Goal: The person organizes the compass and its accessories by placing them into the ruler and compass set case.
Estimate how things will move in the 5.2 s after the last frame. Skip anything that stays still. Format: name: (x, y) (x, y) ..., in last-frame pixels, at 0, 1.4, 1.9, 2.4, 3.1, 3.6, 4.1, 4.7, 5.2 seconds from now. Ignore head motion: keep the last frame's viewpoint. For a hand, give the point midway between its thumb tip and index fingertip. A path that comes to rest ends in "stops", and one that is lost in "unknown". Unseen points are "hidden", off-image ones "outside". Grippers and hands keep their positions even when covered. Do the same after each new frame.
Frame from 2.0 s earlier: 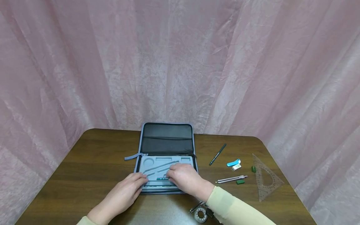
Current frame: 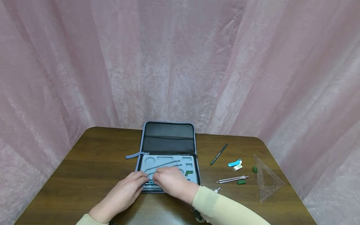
green pencil: (152, 182) (168, 183) stops
right hand: (153, 181) (202, 165) (204, 165) (207, 163) (210, 163) (211, 164) (215, 161) (217, 162) (221, 163)

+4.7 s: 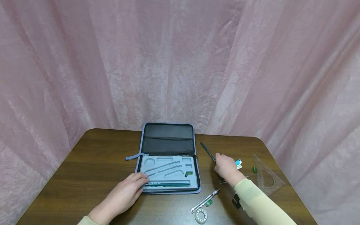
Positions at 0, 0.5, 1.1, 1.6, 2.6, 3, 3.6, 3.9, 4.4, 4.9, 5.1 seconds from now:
green pencil: (212, 156) (212, 155) (200, 156) (185, 167) (168, 180) stops
right hand: (217, 162) (221, 164) (212, 164) (200, 171) (187, 178) (184, 179) stops

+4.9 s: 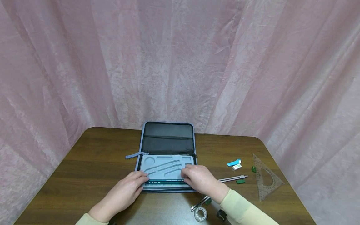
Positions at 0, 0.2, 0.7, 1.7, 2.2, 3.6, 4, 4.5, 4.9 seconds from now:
small green pencil sharpener: (208, 202) (208, 202) (208, 202) (208, 202) (208, 202) (208, 202) (208, 202) (208, 199) (212, 215)
right hand: (182, 179) (182, 179) (187, 181) (200, 196) (202, 200) (208, 198) stops

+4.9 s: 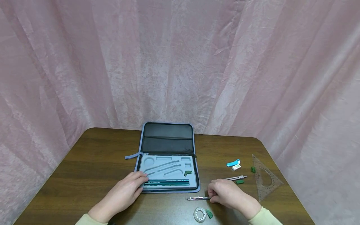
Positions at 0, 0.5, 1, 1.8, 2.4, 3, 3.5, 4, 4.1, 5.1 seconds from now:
silver metal compass: (202, 198) (202, 196) (201, 182) (189, 171) (173, 168) (164, 170) (162, 171) stops
right hand: (210, 198) (208, 195) (206, 184) (194, 172) (181, 167) (173, 168) (170, 169) (166, 168) stops

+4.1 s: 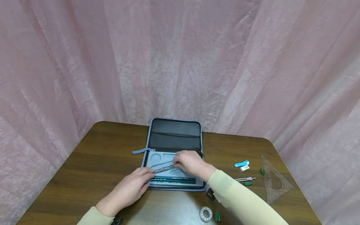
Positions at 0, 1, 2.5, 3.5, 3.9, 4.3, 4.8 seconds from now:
right hand: (172, 165) (172, 165) (187, 174) (192, 193) (194, 202) (196, 206) (198, 206)

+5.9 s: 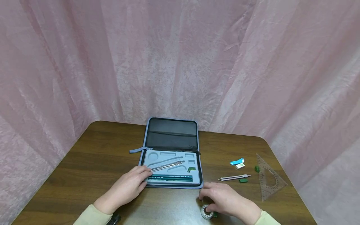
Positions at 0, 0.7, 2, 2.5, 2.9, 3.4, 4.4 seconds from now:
roll of clear tape: (206, 211) (206, 209) (195, 184) (193, 181) (193, 178) (192, 176) (192, 167)
right hand: (202, 206) (200, 212) (189, 186) (187, 183) (186, 180) (186, 177) (187, 167)

